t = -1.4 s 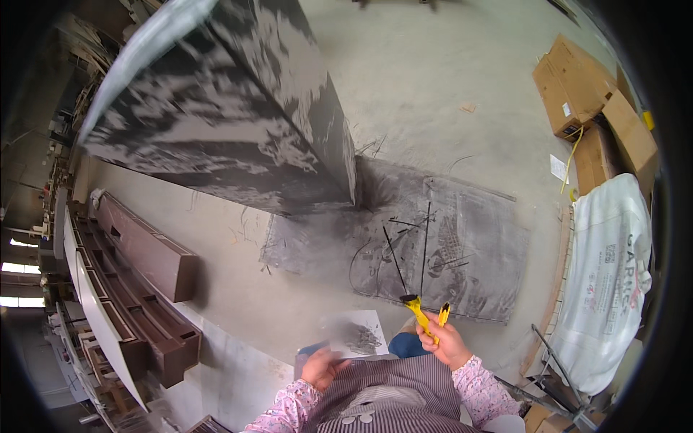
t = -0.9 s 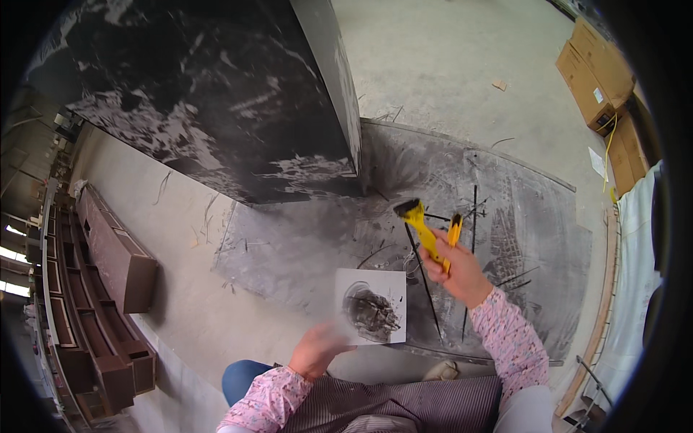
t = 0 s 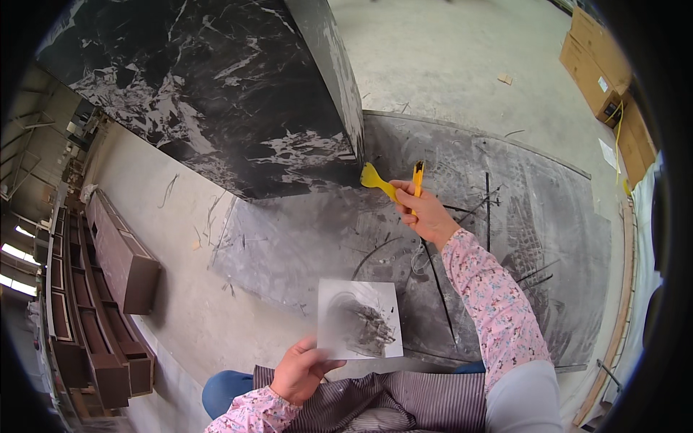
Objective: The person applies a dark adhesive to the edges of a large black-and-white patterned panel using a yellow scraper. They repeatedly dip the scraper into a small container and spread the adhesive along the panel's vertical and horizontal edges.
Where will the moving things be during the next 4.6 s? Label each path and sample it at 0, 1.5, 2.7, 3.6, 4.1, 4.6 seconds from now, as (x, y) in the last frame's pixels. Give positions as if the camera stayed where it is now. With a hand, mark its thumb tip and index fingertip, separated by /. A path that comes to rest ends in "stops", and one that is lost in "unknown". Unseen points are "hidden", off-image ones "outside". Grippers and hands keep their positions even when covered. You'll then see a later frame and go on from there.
yellow plastic scraper: (384, 186) (387, 180) (361, 281) (358, 299) stops
yellow utility knife: (418, 184) (403, 169) (382, 245) (390, 187) (380, 183) (385, 186)
white square palette with dark adhesive: (358, 319) hidden (324, 279) (316, 291) stops
right hand: (398, 191)/(391, 185) (404, 178)/(402, 174) (380, 258)/(384, 250) (395, 190)/(398, 195) (385, 179)/(387, 192) (389, 186)/(392, 194)

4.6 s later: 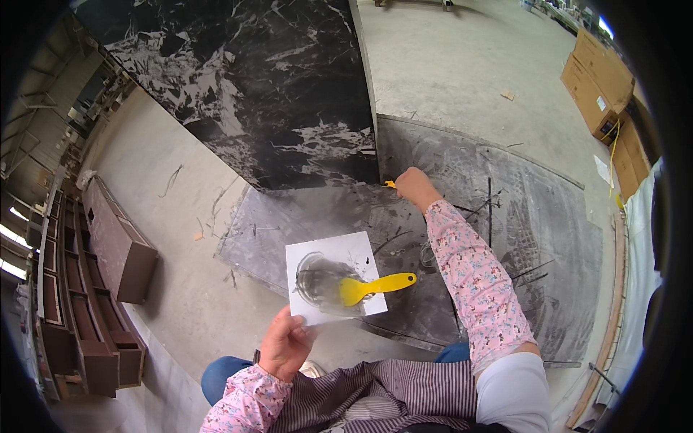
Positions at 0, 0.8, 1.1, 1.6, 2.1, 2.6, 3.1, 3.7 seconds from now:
yellow plastic scraper: (375, 287) (372, 287) (365, 287) (363, 286) (365, 285) (374, 281) (397, 294) (384, 261)
yellow utility knife: (394, 185) (396, 184) (387, 180) (384, 158) (381, 136) (440, 99) (420, 203) (422, 229)
white square palette with dark adhesive: (335, 277) (331, 278) (324, 279) (324, 278) (326, 277) (338, 273) (363, 280) (347, 250)
left hand: (299, 319)/(308, 300) (293, 319)/(302, 301) (288, 319)/(298, 301) (291, 318)/(301, 299) (292, 316)/(301, 298) (301, 311)/(308, 296) (318, 306)/(325, 297) (311, 288)/(312, 279)
right hand: (398, 186)/(401, 193) (403, 187)/(405, 189) (390, 172)/(395, 178) (391, 143)/(393, 153) (392, 130)/(391, 129) (463, 125)/(450, 116) (427, 213)/(424, 218) (421, 238)/(421, 241)

